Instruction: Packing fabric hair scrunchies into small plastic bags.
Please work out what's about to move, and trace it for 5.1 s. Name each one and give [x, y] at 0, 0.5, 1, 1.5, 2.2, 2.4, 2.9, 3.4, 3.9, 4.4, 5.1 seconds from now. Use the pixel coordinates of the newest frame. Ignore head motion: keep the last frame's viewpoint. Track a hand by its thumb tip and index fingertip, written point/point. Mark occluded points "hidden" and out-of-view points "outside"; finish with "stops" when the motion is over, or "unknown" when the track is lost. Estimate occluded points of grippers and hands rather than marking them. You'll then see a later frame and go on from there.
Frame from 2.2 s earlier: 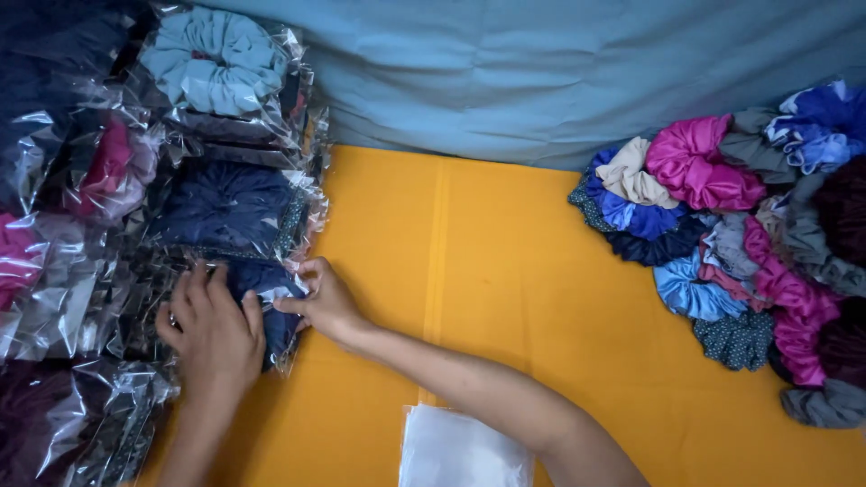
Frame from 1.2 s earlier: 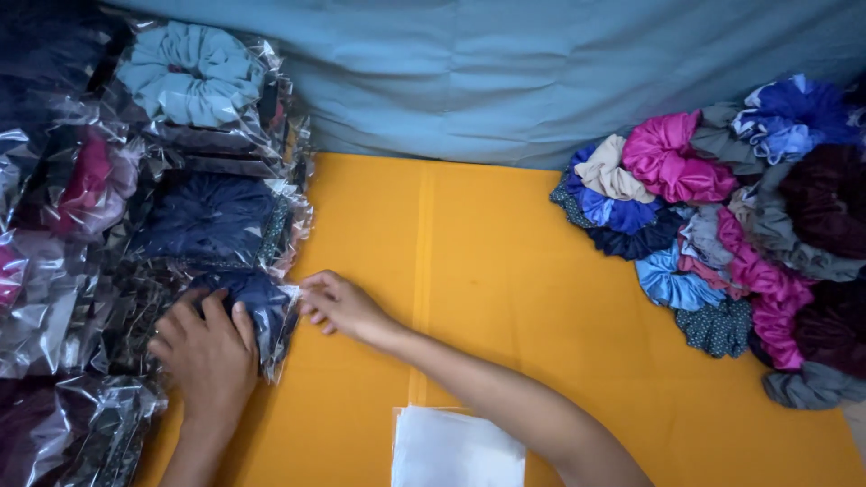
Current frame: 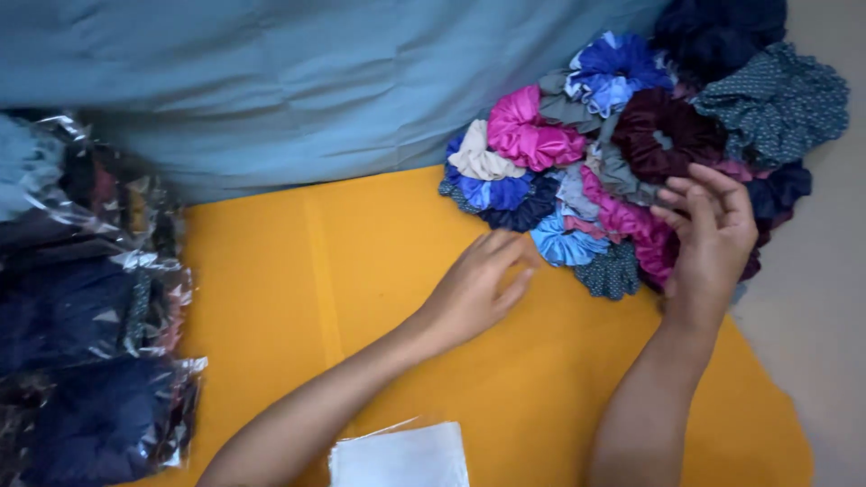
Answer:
teal polka-dot scrunchie: [777, 103] [777, 103] [781, 94] [769, 106] [437, 174] [371, 222] [330, 302] [322, 306] [325, 298] [331, 290] [327, 285]
left hand: [530, 272]/[532, 264] [688, 135]/[708, 117] [725, 104]/[728, 91] [694, 81]/[720, 78] [385, 137]/[389, 147] [347, 210]/[332, 203] [320, 306]/[290, 293] [329, 312]/[316, 296] [319, 318]/[311, 312] [331, 331]/[336, 330] [341, 340]/[342, 309]
right hand: [698, 185]/[695, 172] [741, 197]/[771, 185] [776, 117]/[784, 137] [801, 123]/[810, 121] [476, 159]/[486, 148] [409, 197]/[416, 185] [354, 274]/[356, 255] [331, 347]/[317, 322] [363, 328]/[355, 318] [371, 304]/[371, 307] [366, 318]/[362, 318]

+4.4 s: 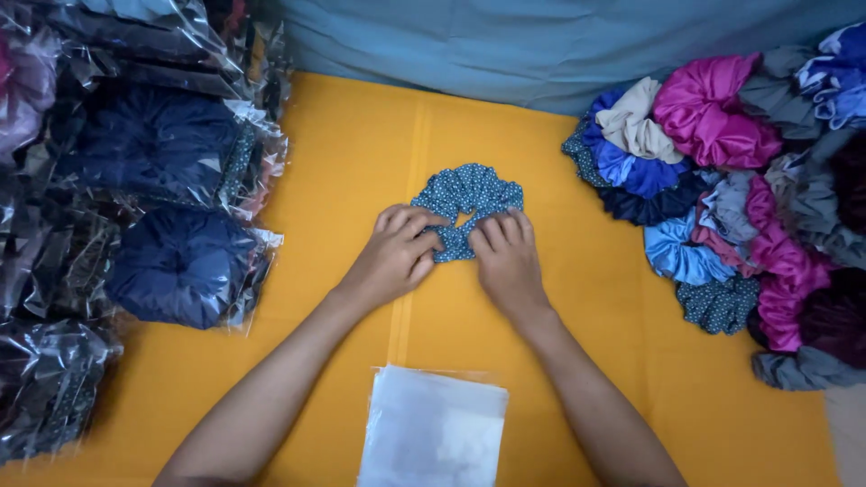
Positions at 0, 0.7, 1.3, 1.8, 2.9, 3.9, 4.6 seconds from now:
left hand: [432, 250]/[436, 252] [438, 263]/[452, 233] [441, 251]/[435, 248] [438, 245]/[435, 242] [440, 250]/[436, 240] [428, 251]/[443, 228] [437, 242]/[438, 231]
right hand: [478, 240]/[476, 242] [470, 252]/[466, 250] [469, 253]/[464, 248] [482, 239]/[480, 239] [478, 241]/[475, 240] [454, 260]/[446, 236] [466, 249]/[464, 245]

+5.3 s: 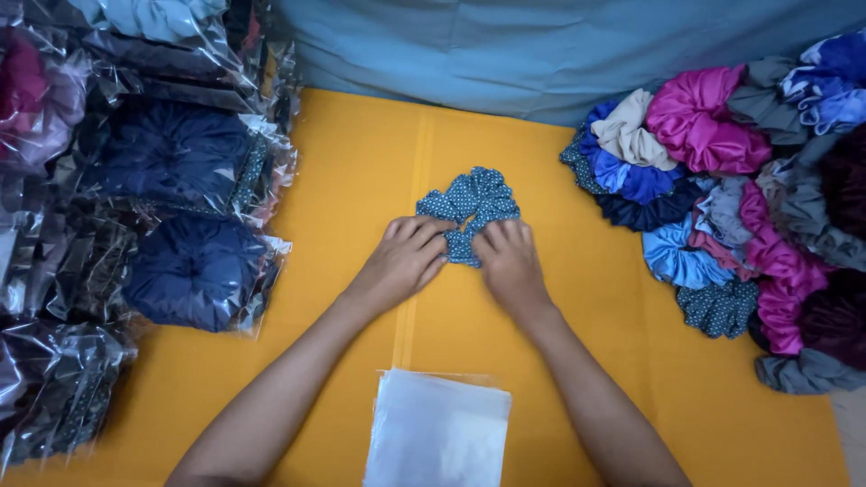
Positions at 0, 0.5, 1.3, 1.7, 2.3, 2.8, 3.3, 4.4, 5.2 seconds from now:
teal polka-dot scrunchie: [468, 215] [463, 219] [465, 213] [462, 213] [460, 208] [463, 210] [465, 214] [468, 213] [531, 229]
small clear plastic bag: hidden hidden hidden hidden hidden hidden hidden [432, 344] [436, 261]
left hand: [445, 260]/[443, 253] [433, 264]/[438, 249] [433, 256]/[432, 252] [430, 256]/[434, 248] [431, 252]/[431, 245] [431, 246]/[432, 243] [420, 234]/[431, 236] [415, 292]/[425, 289] [394, 222]/[397, 195]
right hand: [481, 251]/[479, 250] [460, 265]/[460, 259] [477, 248]/[477, 248] [468, 254]/[468, 251] [465, 256]/[465, 248] [446, 263]/[452, 255] [457, 386]/[448, 354] [487, 253]/[475, 246] [536, 225]/[528, 200]

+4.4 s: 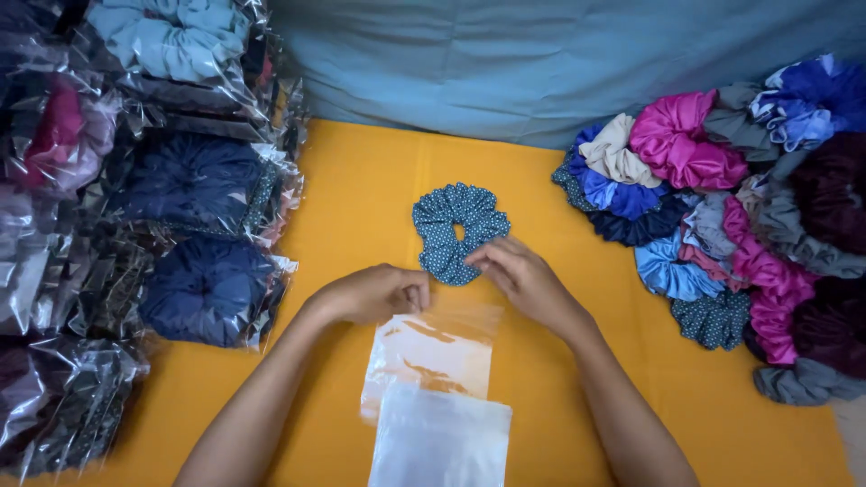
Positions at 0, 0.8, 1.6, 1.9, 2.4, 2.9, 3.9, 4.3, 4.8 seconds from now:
teal polka-dot scrunchie: [460, 233] [523, 247] [544, 263] [543, 282] [474, 292] [453, 297] [455, 282] [456, 263] [461, 252]
small clear plastic bag: [430, 360] [432, 279] [445, 225] [440, 223] [436, 222] [436, 215] [437, 213] [446, 202] [456, 197]
left hand: [412, 310]/[422, 307] [391, 244]/[393, 218] [418, 206]/[420, 196] [433, 260]/[437, 249] [436, 257]/[433, 253] [432, 255]/[442, 254] [431, 264]/[463, 245] [417, 256]/[449, 223] [418, 233]/[414, 231]
right hand: [479, 270]/[468, 263] [528, 242]/[519, 219] [556, 258]/[543, 237] [556, 277]/[541, 258] [488, 286]/[470, 273] [459, 288]/[436, 277] [463, 271]/[457, 261] [461, 251]/[473, 219] [457, 255]/[444, 243]

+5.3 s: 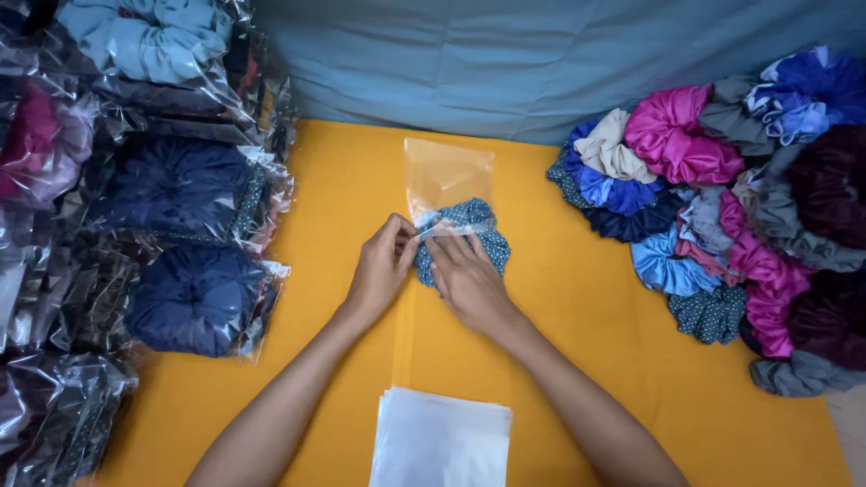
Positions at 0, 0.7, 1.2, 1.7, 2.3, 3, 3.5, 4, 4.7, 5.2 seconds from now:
teal polka-dot scrunchie: [461, 245] [456, 242] [449, 226] [476, 254] [463, 223] [462, 219] [459, 210] stops
small clear plastic bag: [451, 198] [450, 197] [444, 203] [469, 228] [460, 225] stops
left hand: [419, 241]/[413, 236] [416, 238]/[424, 221] [413, 239]/[423, 215] [443, 260]/[447, 244] [436, 265]/[438, 244] [456, 315]/[452, 290] [449, 322]/[453, 294] [452, 323]/[454, 289] [455, 327]/[455, 290] [482, 256]/[482, 239]
right hand: [432, 267]/[424, 240] [460, 275]/[450, 236] [439, 247]/[436, 209] [454, 281]/[459, 251] [443, 238]/[437, 206] [437, 234]/[428, 204] [436, 221]/[427, 188] [443, 222]/[444, 183] [435, 222]/[428, 189] [436, 222]/[429, 188]

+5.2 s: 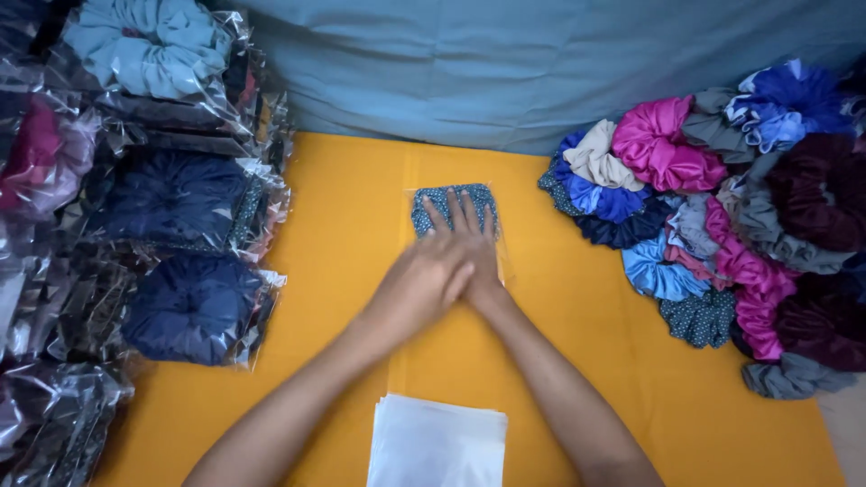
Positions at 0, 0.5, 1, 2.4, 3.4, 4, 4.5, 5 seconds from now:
left hand: [476, 266]/[475, 250] [446, 204]/[455, 192] [453, 221]/[458, 197] [465, 239]/[479, 221] [462, 246]/[481, 223] [464, 263]/[482, 232] stops
right hand: [430, 235]/[423, 202] [433, 239]/[432, 219] [437, 276]/[434, 254] [432, 284]/[440, 259] [506, 256]/[511, 236] [509, 269]/[494, 262] [503, 287]/[502, 284] [508, 267]/[503, 260]

